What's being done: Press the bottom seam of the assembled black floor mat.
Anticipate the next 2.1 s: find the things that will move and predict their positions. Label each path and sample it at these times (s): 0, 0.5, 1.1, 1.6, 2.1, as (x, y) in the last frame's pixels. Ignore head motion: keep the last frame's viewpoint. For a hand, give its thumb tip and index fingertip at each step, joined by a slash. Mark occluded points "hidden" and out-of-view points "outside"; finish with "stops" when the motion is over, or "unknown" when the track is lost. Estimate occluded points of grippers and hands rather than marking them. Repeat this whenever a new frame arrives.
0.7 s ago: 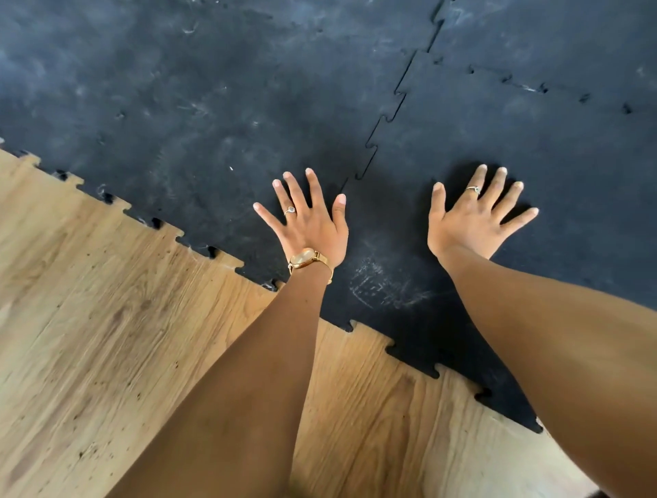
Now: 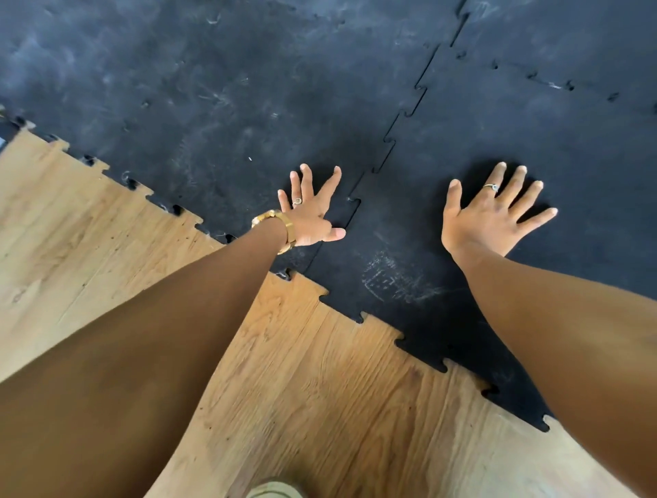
left hand: (337, 233)/(335, 171) (336, 228)/(351, 186) (340, 234)/(358, 189) (393, 297)/(354, 229) (389, 292)/(346, 225)
right hand: (460, 184)/(507, 169) (457, 185)/(504, 171) (425, 278)/(484, 239) (418, 344)/(511, 278) (418, 341)/(514, 276)

